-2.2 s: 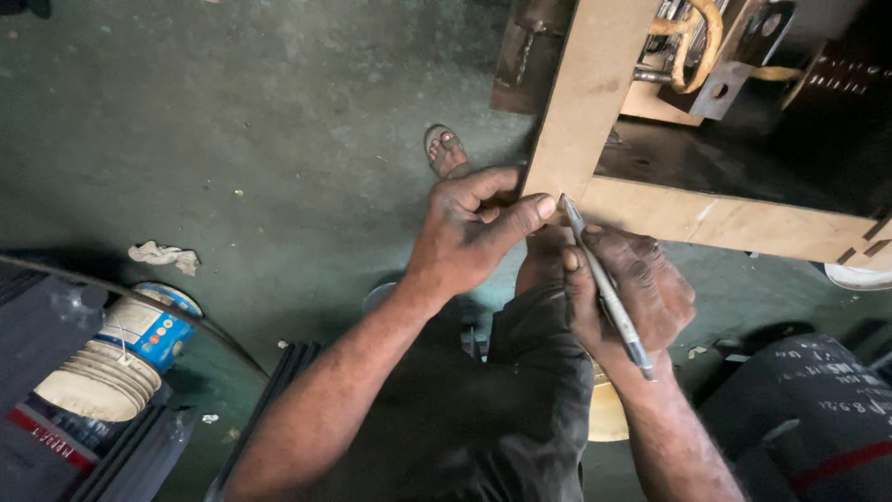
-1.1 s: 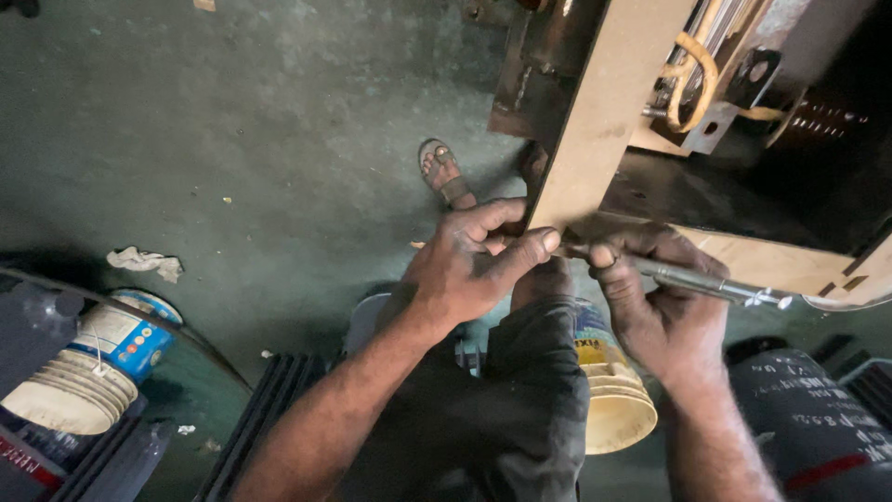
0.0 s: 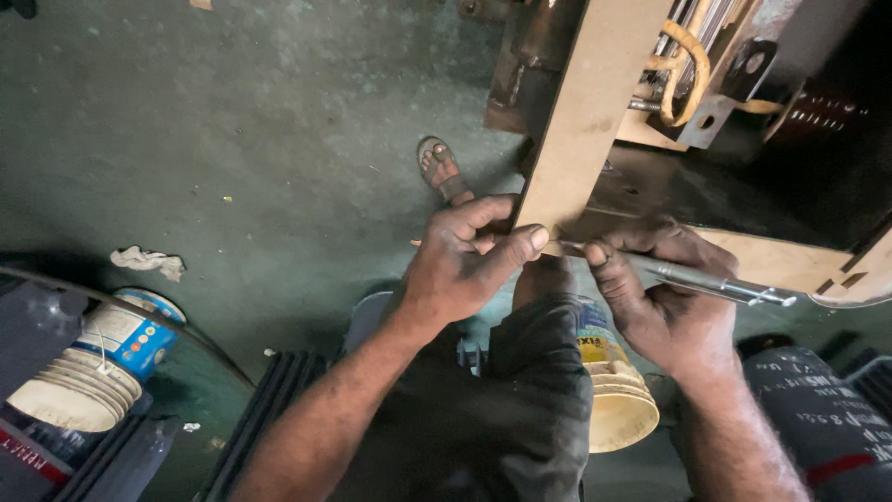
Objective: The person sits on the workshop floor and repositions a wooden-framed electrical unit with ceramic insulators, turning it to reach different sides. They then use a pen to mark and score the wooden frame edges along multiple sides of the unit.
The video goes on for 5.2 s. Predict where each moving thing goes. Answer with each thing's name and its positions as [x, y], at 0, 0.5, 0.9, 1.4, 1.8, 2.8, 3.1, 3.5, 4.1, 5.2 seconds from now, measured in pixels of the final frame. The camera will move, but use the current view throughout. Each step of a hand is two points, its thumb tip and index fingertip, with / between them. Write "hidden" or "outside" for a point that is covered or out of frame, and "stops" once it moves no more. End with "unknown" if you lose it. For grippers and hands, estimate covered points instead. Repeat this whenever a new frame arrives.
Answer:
silver pen: [673, 273] [687, 276] [614, 341] [594, 379] [596, 349] [612, 334] [608, 328] [595, 326] [608, 335] [703, 255]
right hand: [593, 252]/[609, 246] [607, 251]/[623, 250] [572, 284]/[590, 275] [555, 322]/[571, 315] [565, 295]/[584, 286] [582, 279]/[595, 279] [579, 273]/[591, 274] [564, 264]/[575, 258] [579, 277]/[587, 269] [623, 227]/[645, 226]

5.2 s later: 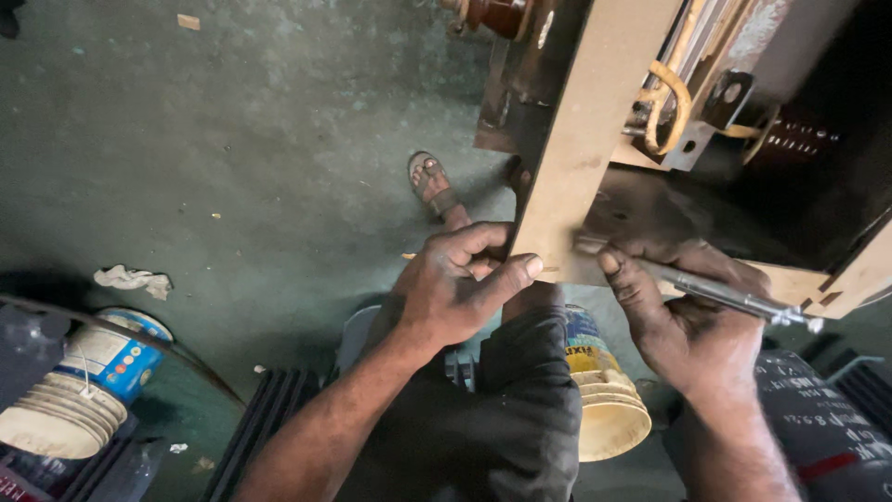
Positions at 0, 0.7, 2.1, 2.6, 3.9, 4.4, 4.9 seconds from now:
silver pen: [693, 283] [656, 332] [608, 390] [583, 342] [670, 447] [865, 478] outside
left hand: [534, 267]/[530, 252] [529, 268]/[532, 256] [515, 262]/[518, 248] [521, 259]/[528, 244] [498, 278]/[476, 222] [757, 361]/[724, 309] [809, 299]/[795, 282]
right hand: [615, 255]/[635, 253] [591, 291]/[605, 288] [571, 331]/[588, 318] [550, 279]/[565, 272] [637, 394]/[660, 388] [818, 431]/[838, 426] outside

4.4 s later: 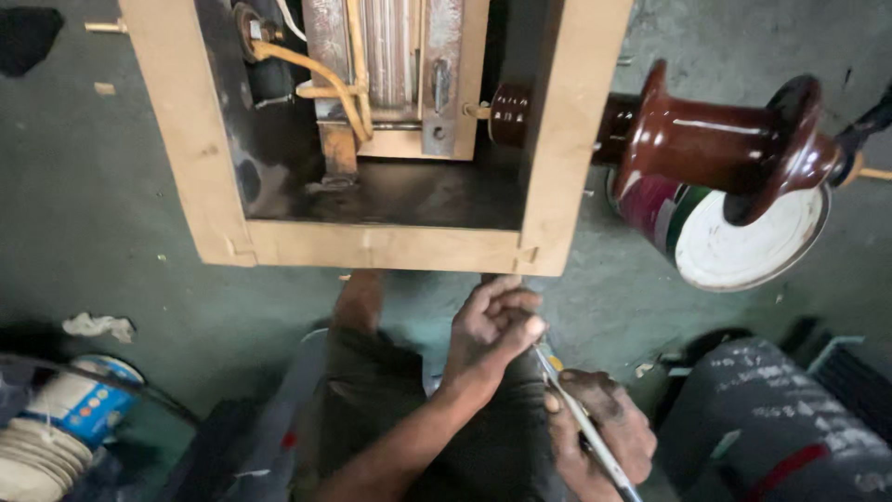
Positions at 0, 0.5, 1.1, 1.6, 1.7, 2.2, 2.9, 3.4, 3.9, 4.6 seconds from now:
silver pen: [588, 430] [666, 417] [682, 291] [605, 316] [605, 316] [617, 321] [632, 326] [600, 303] [609, 295] [640, 281]
left hand: [532, 330]/[517, 284] [549, 262]/[555, 248] [519, 264]/[564, 266] [492, 279]/[514, 272] [492, 270]/[515, 276] [502, 288]/[529, 279] [584, 265]/[586, 247] [596, 254]/[592, 239] [587, 250]/[585, 234] [575, 253]/[576, 237]
right hand: [553, 388]/[568, 381] [618, 373]/[633, 366] [637, 251]/[652, 224] [565, 296]/[590, 271] [563, 296]/[588, 271] [576, 291]/[596, 267] [584, 286]/[599, 271] [563, 270]/[568, 258] [577, 266]/[565, 256] [581, 267]/[589, 245]

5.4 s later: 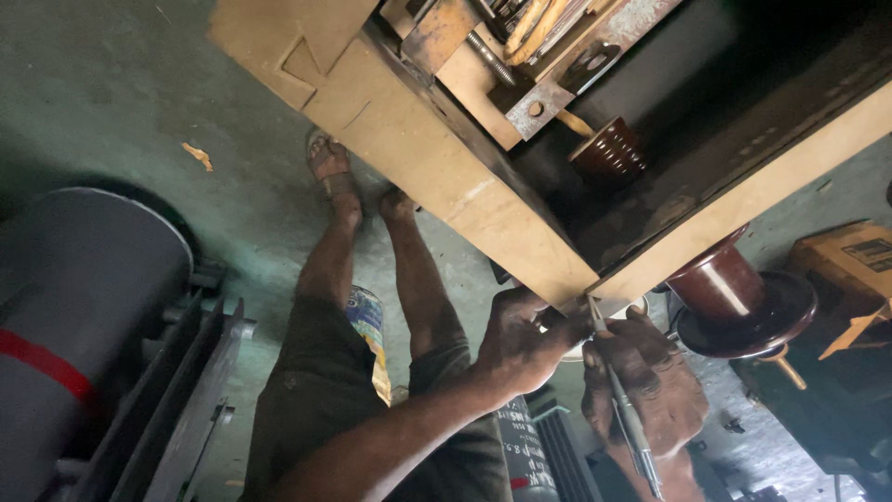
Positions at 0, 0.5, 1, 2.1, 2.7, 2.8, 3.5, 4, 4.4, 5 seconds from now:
silver pen: [623, 402] [622, 399] [736, 368] [711, 295] [657, 392] [654, 387] [657, 387] [659, 390] [662, 391] [686, 333]
left hand: [595, 323]/[595, 303] [592, 323]/[595, 308] [595, 323]/[596, 296] [600, 324]/[599, 300] [592, 332]/[596, 305] [588, 340]/[601, 321] [589, 342]/[601, 330] [586, 329]/[595, 315] [590, 335]/[601, 328] [600, 324]/[592, 323]
right hand: [594, 342]/[607, 333] [595, 343]/[608, 334] [683, 346]/[685, 332] [623, 287]/[648, 276] [614, 360]/[629, 341] [610, 357]/[623, 339] [604, 345]/[615, 332] [608, 346]/[619, 331] [609, 347]/[627, 328] [616, 316]/[633, 308]

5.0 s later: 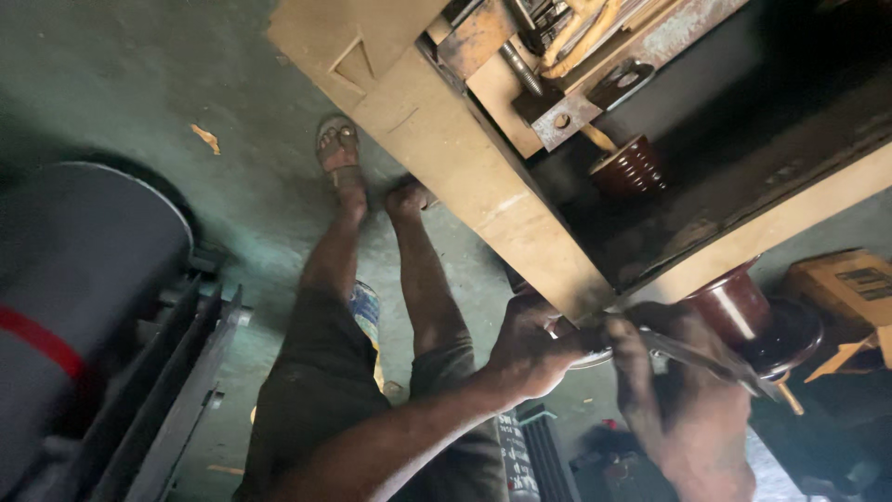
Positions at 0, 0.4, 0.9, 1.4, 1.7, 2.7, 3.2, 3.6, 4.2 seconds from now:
silver pen: [697, 357] [633, 416] [628, 423] [596, 422] [625, 422] [670, 440] [662, 421] [663, 415] [607, 424]
left hand: [608, 340]/[599, 337] [608, 344]/[611, 321] [607, 343]/[612, 319] [603, 335]/[614, 315] [610, 342]/[617, 322] [596, 340]/[604, 321] [586, 335]/[590, 318] [588, 340]/[594, 316] [575, 334]/[577, 322]
right hand: [628, 334]/[644, 327] [594, 375]/[623, 360] [590, 358]/[616, 344] [567, 368]/[587, 352] [589, 371]/[616, 353] [647, 387]/[665, 384] [644, 364]/[657, 359] [644, 354]/[661, 352] [588, 366]/[610, 360]

